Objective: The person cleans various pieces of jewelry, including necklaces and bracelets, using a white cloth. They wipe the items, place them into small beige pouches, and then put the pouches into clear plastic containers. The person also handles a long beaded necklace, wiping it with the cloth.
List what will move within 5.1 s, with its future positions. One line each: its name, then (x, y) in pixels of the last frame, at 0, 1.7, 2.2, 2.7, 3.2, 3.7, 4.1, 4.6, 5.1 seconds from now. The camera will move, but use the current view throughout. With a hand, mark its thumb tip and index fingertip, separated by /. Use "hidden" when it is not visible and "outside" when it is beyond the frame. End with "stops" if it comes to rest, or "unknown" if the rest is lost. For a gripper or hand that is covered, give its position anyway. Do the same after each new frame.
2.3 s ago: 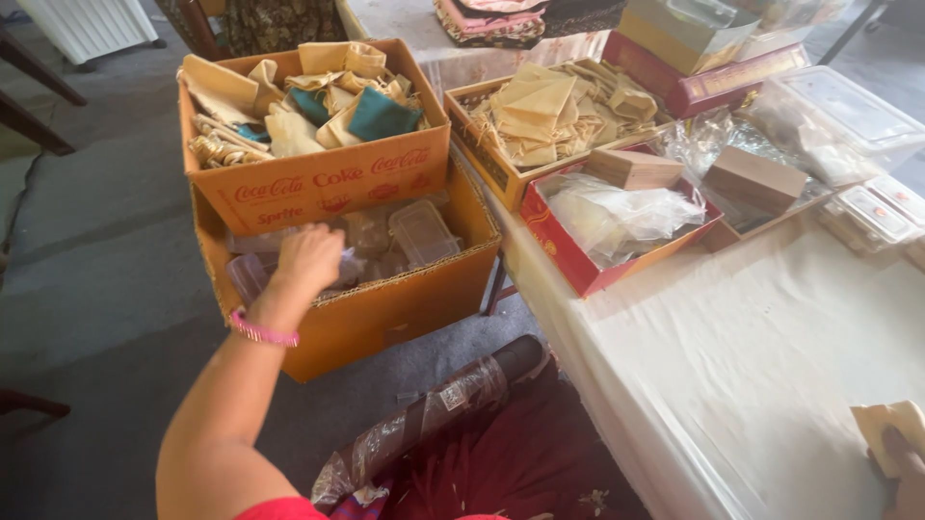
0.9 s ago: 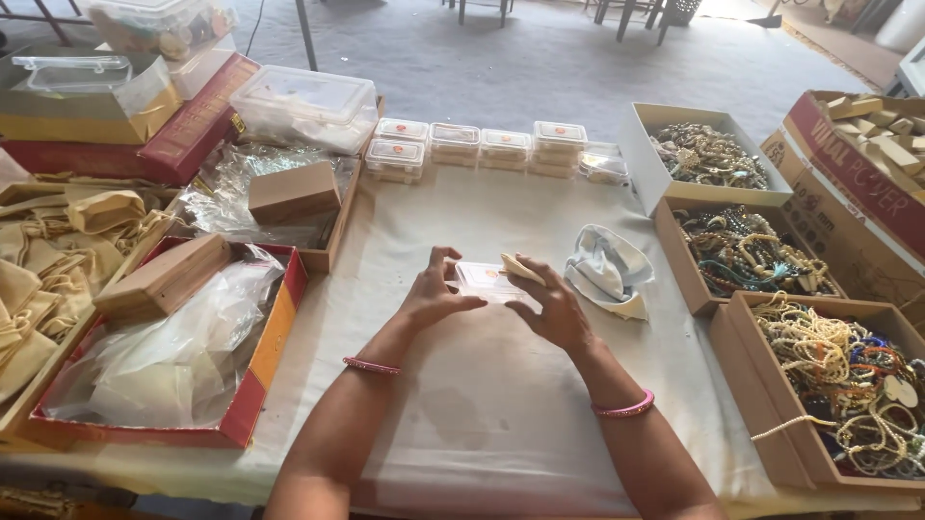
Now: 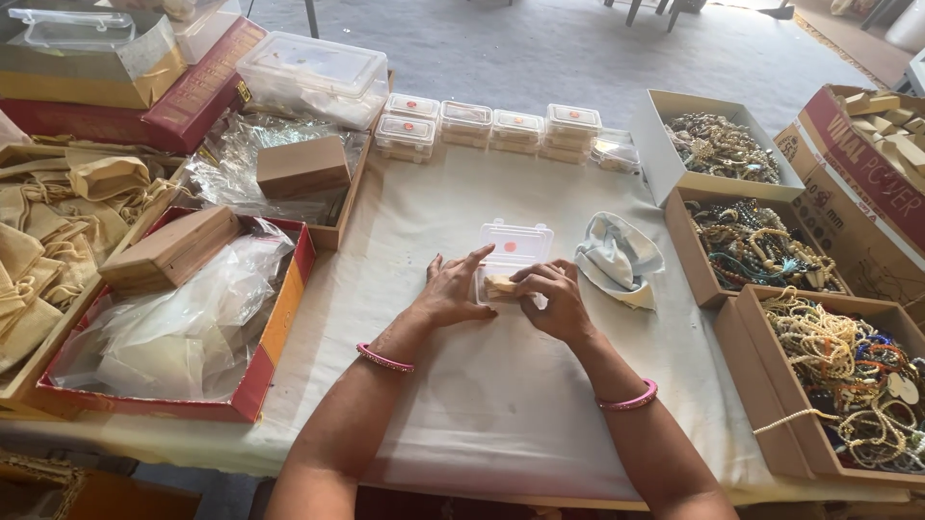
small clear plastic container: (507, 274) (516, 93) (500, 103) (506, 114) stops
right hand: (520, 293)/(520, 291) (526, 107)/(520, 108) (501, 111)/(499, 107) (535, 118)/(538, 83) outside (833, 369)/(862, 347) (855, 362)/(859, 345) (894, 358)/(884, 342) (845, 342)/(847, 331)

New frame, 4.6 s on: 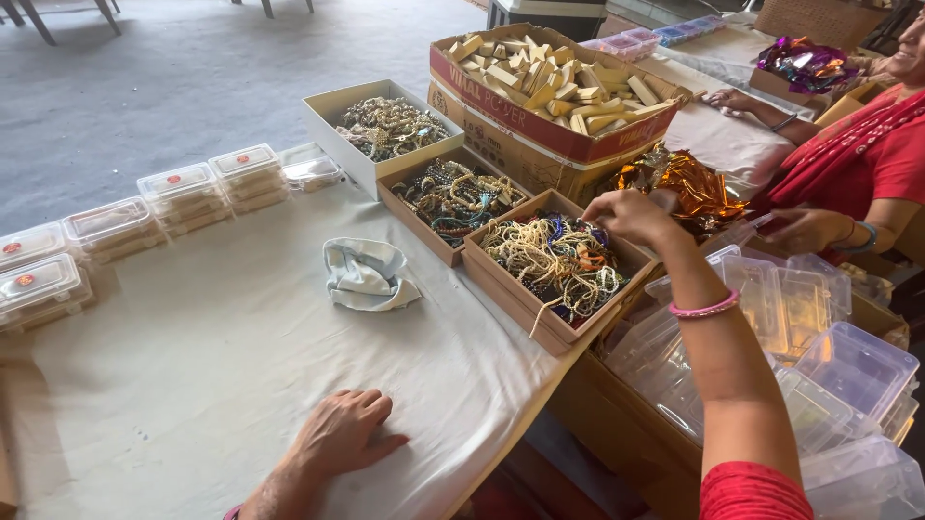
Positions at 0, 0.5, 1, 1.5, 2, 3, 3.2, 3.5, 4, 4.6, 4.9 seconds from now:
orange and gray beaded necklaces with pendant: hidden hidden hidden (564, 247) (572, 203) (264, 395) (274, 395) (287, 382) (286, 391) (291, 386) (316, 379)
cream beaded necklace: hidden hidden hidden hidden (565, 231) (335, 403) (365, 380) (487, 230) (520, 244) hidden hidden
left hand: (406, 439)/(379, 421) (406, 437)/(379, 419) (408, 438)/(379, 418) (409, 434)/(380, 416) (403, 431)/(373, 415) (220, 316)/(229, 326) (227, 324)/(232, 336) (213, 342)/(217, 345) (213, 359)/(206, 371) (226, 361)/(218, 366) (307, 307)/(300, 310)
right hand: (592, 229)/(582, 220) (562, 239)/(559, 230) (621, 104)/(617, 102) (567, 235)/(563, 221) (589, 154)/(588, 145) (380, 397)/(372, 392) (405, 358)/(402, 352) (517, 174)/(532, 161) (535, 226)/(524, 214) (526, 233)/(525, 228) (448, 251)/(435, 211)

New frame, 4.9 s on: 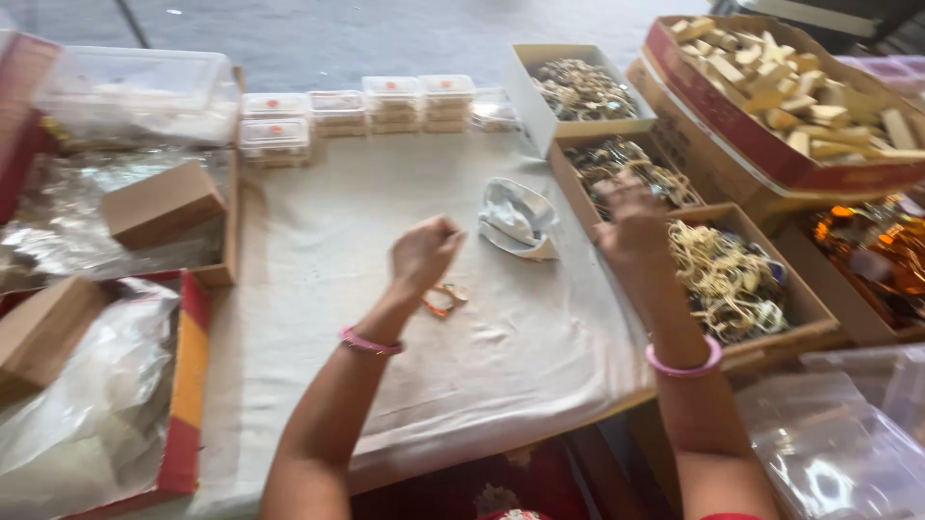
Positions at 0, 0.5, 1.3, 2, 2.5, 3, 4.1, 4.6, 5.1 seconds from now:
white cloth: (516, 220) (489, 211) (428, 229) (453, 201) (458, 226) (430, 248) (516, 214) (516, 214) (502, 218)
orange and gray beaded necklaces with pendant: (444, 295) (423, 269) (390, 264) (405, 255) (379, 260) (368, 262) (416, 256) (411, 273) (412, 277)
left hand: (460, 230)/(452, 231) (366, 251)/(361, 256) (366, 259)/(368, 259) (354, 255)/(361, 251) (325, 253)/(331, 251) (343, 254)/(336, 262) (373, 251)/(367, 241) (372, 259)/(378, 276) (360, 276)/(349, 277)
right hand: (603, 229)/(607, 185) (477, 219)/(478, 204) (436, 258)/(421, 244) (458, 237)/(451, 218) (466, 235)/(464, 229) (431, 262)/(410, 252) (440, 231)/(435, 222) (435, 256)/(431, 245) (486, 228)/(473, 207)

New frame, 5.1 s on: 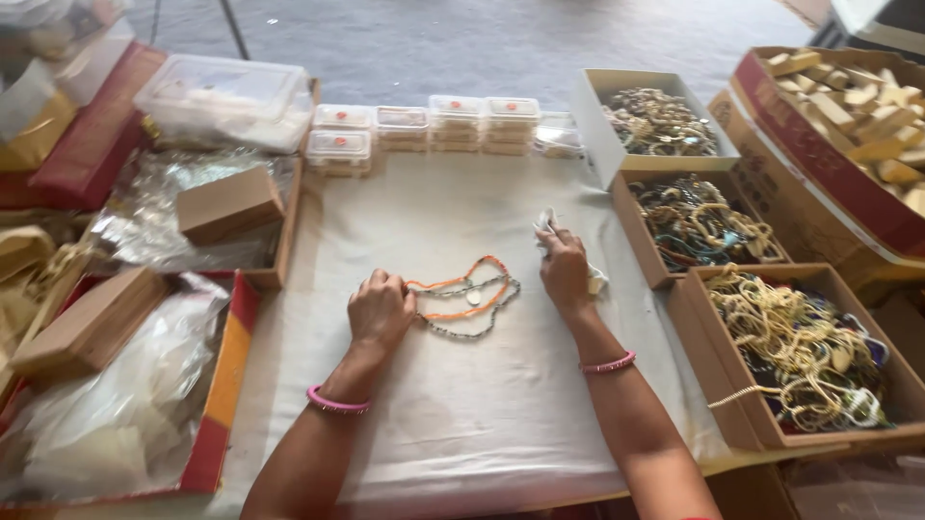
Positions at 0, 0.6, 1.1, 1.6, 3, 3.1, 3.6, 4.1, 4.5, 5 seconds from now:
white cloth: (564, 248) (590, 287) (570, 261) (570, 261) (450, 292) (474, 278) (457, 283) (526, 254) (498, 277) (467, 280)
orange and gray beaded necklaces with pendant: (464, 299) (473, 293) (450, 301) (458, 314) (457, 275) (421, 290) (408, 291) (450, 281) (429, 282) (423, 296)
left hand: (412, 292)/(402, 291) (416, 284)/(409, 286) (422, 261)/(437, 261) (446, 293)/(451, 267) (390, 282)/(386, 275) (389, 283)/(386, 275) (400, 284)/(389, 280) (404, 287)/(393, 285) (382, 280)/(373, 278) (417, 271)/(410, 261)
right hand: (545, 257)/(534, 233) (524, 260)/(533, 232) (455, 298)/(451, 292) (459, 299)/(462, 294) (422, 325)/(412, 279) (440, 311)/(436, 271) (439, 302)/(423, 268) (506, 267)/(492, 242) (478, 292)/(471, 286) (465, 298)/(434, 275)

